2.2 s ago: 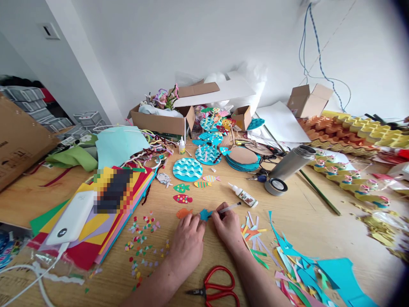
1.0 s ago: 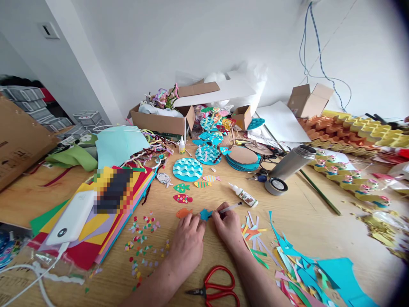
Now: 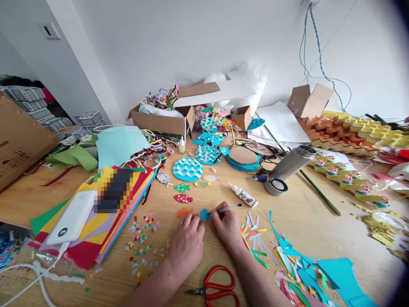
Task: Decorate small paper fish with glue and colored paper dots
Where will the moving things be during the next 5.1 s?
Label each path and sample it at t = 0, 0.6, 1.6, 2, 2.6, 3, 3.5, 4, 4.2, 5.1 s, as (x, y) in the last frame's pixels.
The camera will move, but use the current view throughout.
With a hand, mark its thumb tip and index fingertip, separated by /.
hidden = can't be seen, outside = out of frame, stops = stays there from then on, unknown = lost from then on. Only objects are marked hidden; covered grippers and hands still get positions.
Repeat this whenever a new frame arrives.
left hand: (199, 234)/(205, 223) (199, 234)/(206, 224) (200, 235)/(205, 223) (199, 234)/(206, 223) (199, 234)/(206, 222) (199, 233)/(205, 220) (195, 229)/(206, 218) (204, 236)/(212, 216) stops
right hand: (213, 210)/(216, 215) (213, 209)/(216, 215) (213, 209)/(216, 215) (213, 209)/(216, 215) (214, 207)/(214, 210) (216, 205)/(217, 208) (219, 204)/(222, 209) (215, 205)/(217, 212) stops

